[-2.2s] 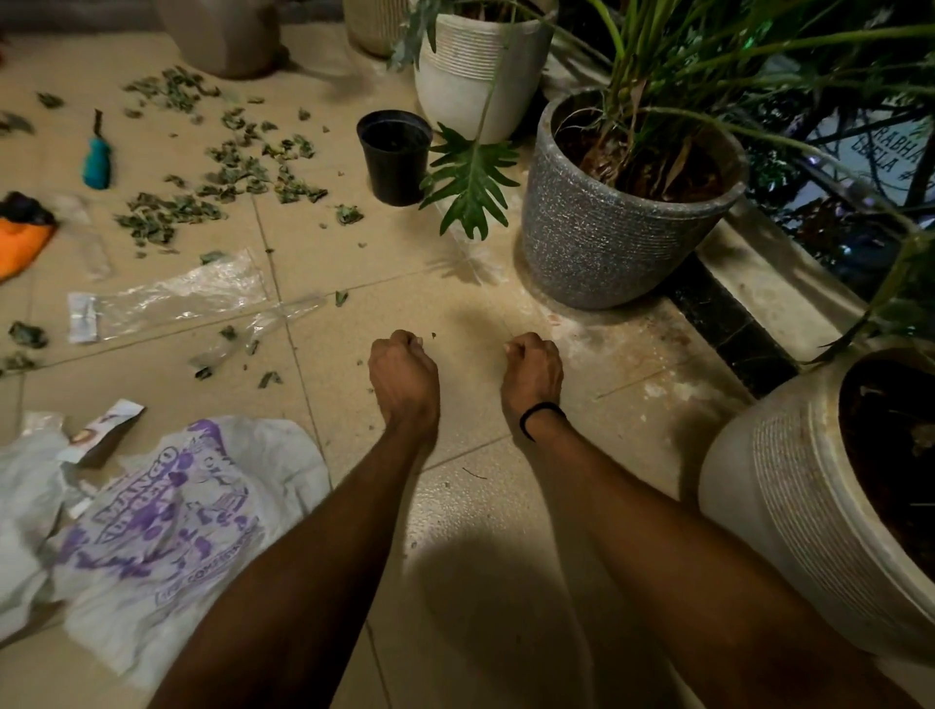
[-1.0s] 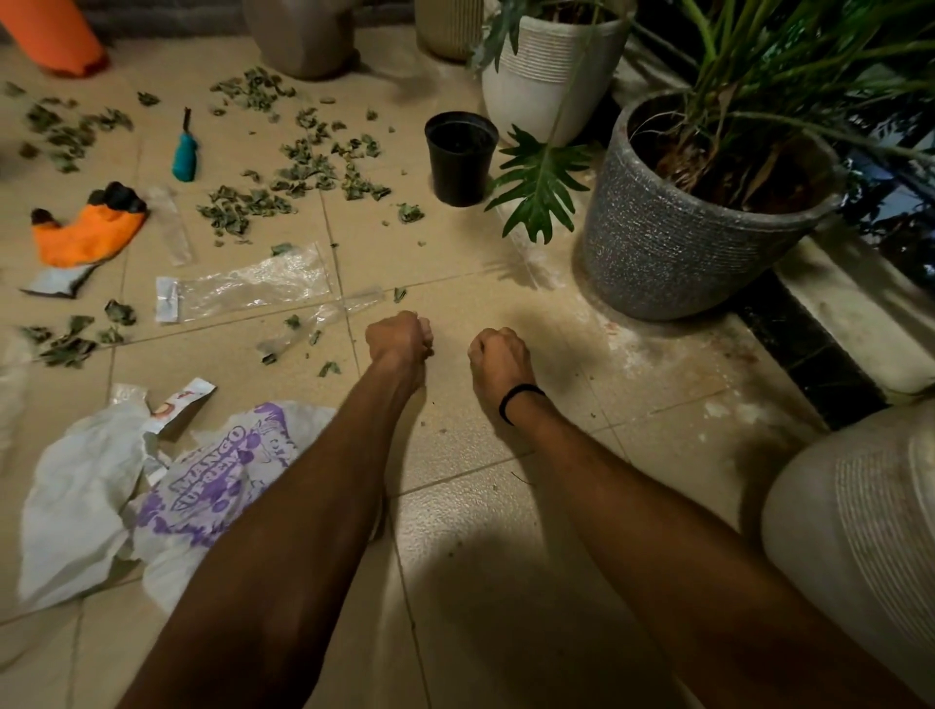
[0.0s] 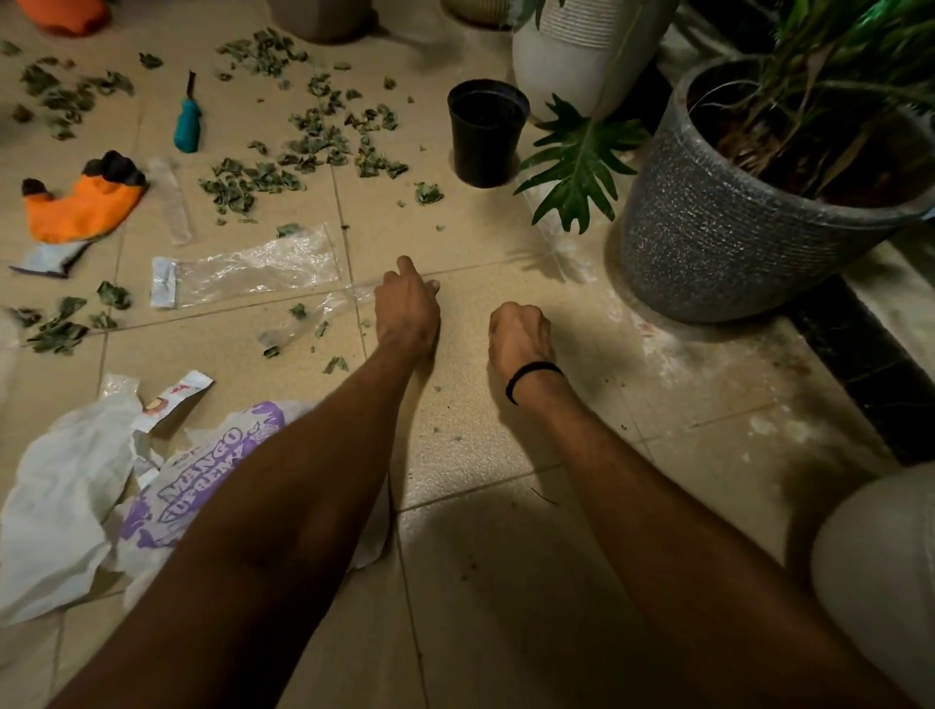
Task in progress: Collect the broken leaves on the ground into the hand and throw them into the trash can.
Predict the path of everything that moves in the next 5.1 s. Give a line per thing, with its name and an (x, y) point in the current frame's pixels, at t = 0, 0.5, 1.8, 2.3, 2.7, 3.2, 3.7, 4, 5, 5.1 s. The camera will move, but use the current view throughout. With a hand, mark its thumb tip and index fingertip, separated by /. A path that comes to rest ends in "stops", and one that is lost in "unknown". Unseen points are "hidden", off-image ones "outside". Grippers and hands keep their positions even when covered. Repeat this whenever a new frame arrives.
handful of broken green leaves: hidden (405, 316) (318, 348) (358, 354) (373, 359) (355, 357) (351, 377) (346, 395) (337, 385) (339, 383)
left hand: (430, 282)/(410, 275) (393, 309)/(402, 313) (324, 325)/(310, 324) (349, 337)/(359, 332) (361, 330)/(398, 333) (338, 330)/(371, 326) (334, 348)/(370, 343) (328, 363)/(366, 360) (317, 351)/(356, 348) (319, 350)/(358, 346)
right hand: (505, 328)/(497, 324) (474, 366)/(472, 357) (441, 387)/(432, 372) (477, 381)/(454, 382) (390, 340)/(385, 335) (462, 393)/(451, 383) (470, 434)/(454, 424) (467, 442)/(456, 426) (431, 422)/(416, 418) (440, 421)/(426, 410)

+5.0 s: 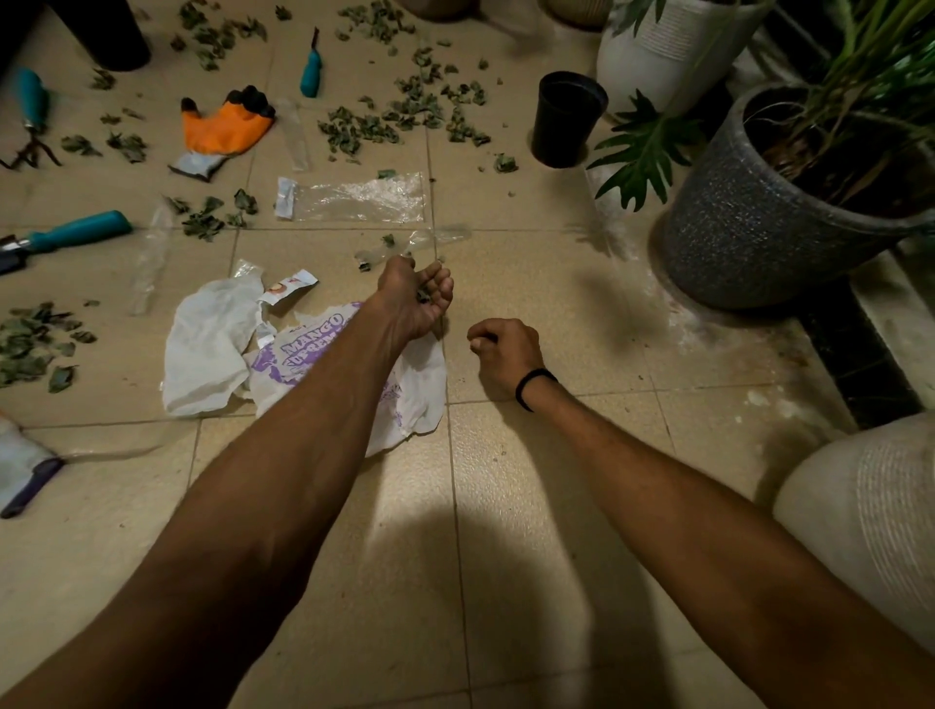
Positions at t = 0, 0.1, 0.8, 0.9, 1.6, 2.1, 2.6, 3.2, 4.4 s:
handful of broken green leaves: (424, 294) (425, 292) (430, 300) (435, 304) (462, 308) (476, 325) (484, 366) (489, 370) (493, 367)
left hand: (412, 265)/(445, 266) (414, 265)/(447, 265) (420, 273)/(452, 276) (424, 276)/(457, 280) (458, 284)/(491, 285) (480, 299)/(504, 304) (484, 337)/(512, 347) (477, 332)/(520, 351) (478, 329)/(521, 349)
right hand: (486, 342)/(474, 338) (494, 342)/(483, 333) (511, 346)/(497, 339) (518, 330)/(509, 325) (479, 263)/(492, 263) (560, 365)/(568, 363) (550, 424)/(558, 434) (568, 389)/(570, 397) (554, 353)/(541, 361)

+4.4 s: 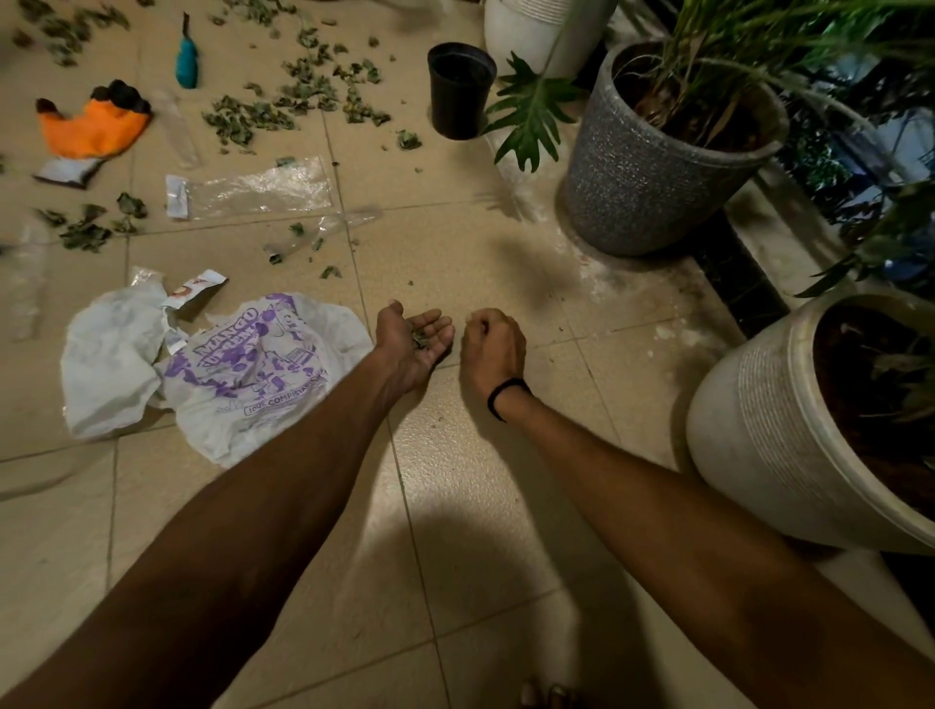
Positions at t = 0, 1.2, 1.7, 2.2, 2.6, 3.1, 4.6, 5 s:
handful of broken green leaves: (419, 339) (323, 259) (336, 268) (364, 282) (377, 292) (421, 303) (481, 316) (477, 320)
left hand: (398, 304)/(443, 317) (304, 241)/(337, 219) (317, 249)/(352, 231) (349, 264)/(381, 248) (362, 275)/(398, 262) (408, 283)/(442, 273) (472, 295)/(506, 292) (468, 301)/(501, 297)
right hand: (472, 315)/(463, 326) (420, 296)/(433, 306) (455, 329)/(442, 318) (448, 320)/(436, 316) (437, 249)/(435, 256) (453, 265)/(445, 275) (557, 320)/(569, 305) (572, 306)/(561, 303)

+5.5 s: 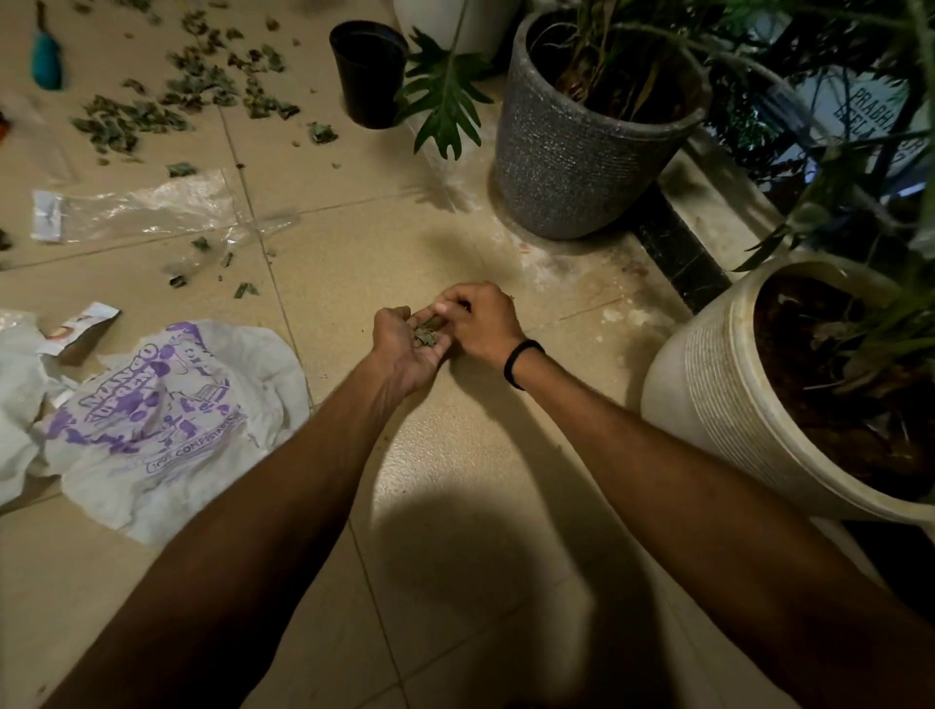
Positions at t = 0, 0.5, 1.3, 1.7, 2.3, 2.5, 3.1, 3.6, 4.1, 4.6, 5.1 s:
handful of broken green leaves: (425, 336) (465, 353) (470, 382) (428, 380) (422, 378) (420, 379) (419, 381) (426, 384) (404, 382) (341, 358) (278, 344)
left hand: (410, 314)/(443, 306) (457, 333)/(496, 329) (460, 358)/(501, 357) (418, 357)/(459, 353) (412, 356)/(453, 351) (410, 356)/(452, 350) (407, 357)/(450, 355) (417, 363)/(459, 360) (396, 358)/(438, 356) (333, 334)/(371, 325) (265, 323)/(308, 306)
right hand: (444, 305)/(441, 317) (545, 357)/(540, 358) (567, 457)/(556, 442) (587, 427)/(580, 427) (563, 458)/(560, 458) (556, 452)/(545, 444) (545, 439)/(544, 438) (552, 455)/(552, 448) (455, 374)/(459, 366) (377, 313)/(370, 315) (376, 451)/(390, 440)

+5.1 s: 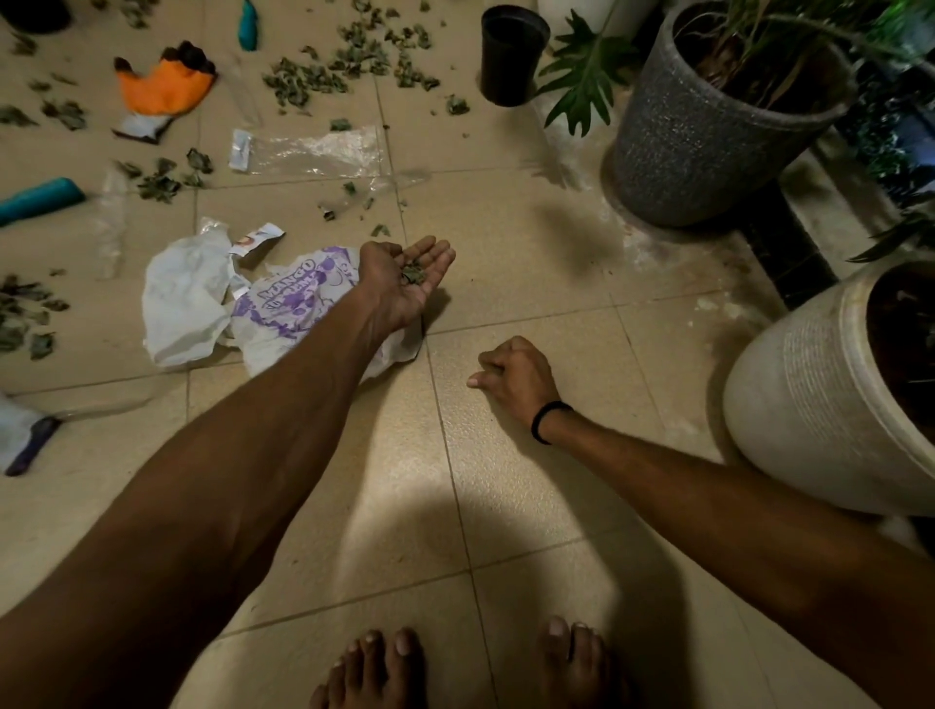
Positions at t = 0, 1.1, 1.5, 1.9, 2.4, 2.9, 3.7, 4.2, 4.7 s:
handful of broken green leaves: (412, 272) (444, 280) (457, 283) (433, 259) (267, 180) (230, 155) (272, 173) (256, 185) (259, 191)
narrow clear plastic wrapper: (373, 189) (373, 189) (373, 189) (373, 189) (373, 189) (373, 189) (373, 189) (342, 178) (322, 127)
left hand: (405, 253)/(442, 243) (439, 260)/(473, 255) (449, 264)/(468, 258) (422, 243)/(446, 232) (267, 161)/(261, 140) (223, 146)/(217, 118) (261, 158)/(278, 135) (249, 170)/(271, 150) (246, 177)/(267, 155)
right hand: (473, 380)/(485, 374) (534, 247)/(532, 258) (466, 257)/(462, 266) (447, 229)/(440, 220) (393, 220)/(397, 210) (380, 216)/(378, 222) (301, 103)/(301, 107) (340, 168)/(332, 171) (268, 118)/(268, 124)

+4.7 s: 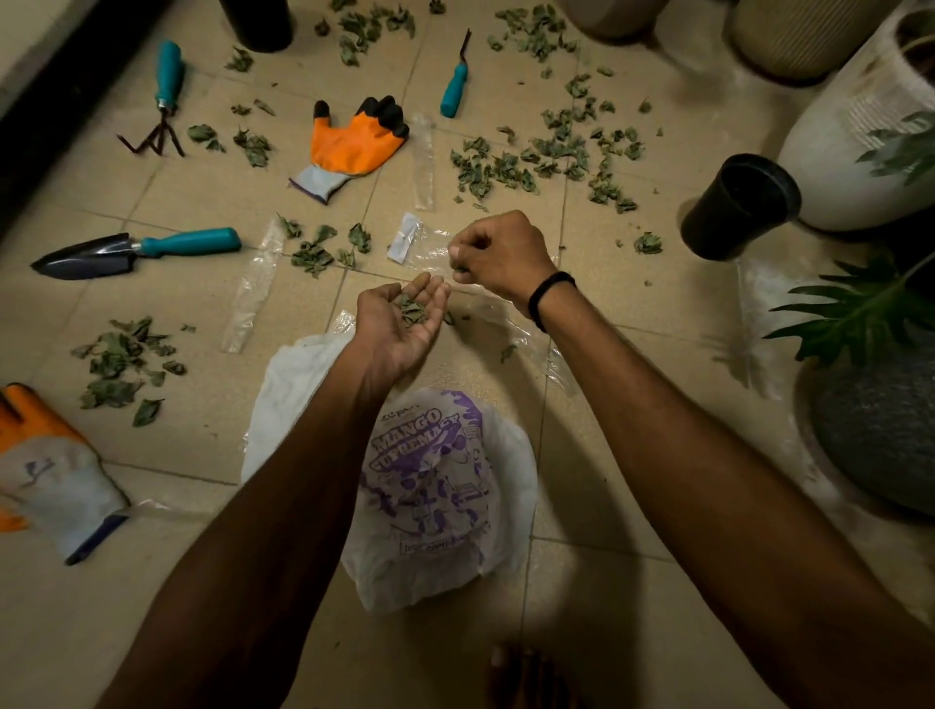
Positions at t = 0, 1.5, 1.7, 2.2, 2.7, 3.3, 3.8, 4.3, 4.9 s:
handful of broken green leaves: (411, 310) (409, 322) (415, 322) (410, 331) (414, 335) (427, 337) (407, 340) (388, 335) (169, 331)
left hand: (403, 290)/(434, 276) (404, 301)/(425, 291) (409, 297)/(439, 286) (407, 306)/(438, 293) (413, 312)/(446, 301) (424, 311)/(456, 301) (404, 317)/(435, 304) (380, 314)/(405, 304) (146, 307)/(168, 275)
right hand: (453, 255)/(450, 259) (422, 307)/(407, 285) (472, 279)/(469, 266) (507, 368)/(507, 370) (497, 327)/(498, 319) (483, 321)/(484, 313) (505, 364)/(501, 360) (385, 309)/(398, 323) (338, 276)/(337, 287)

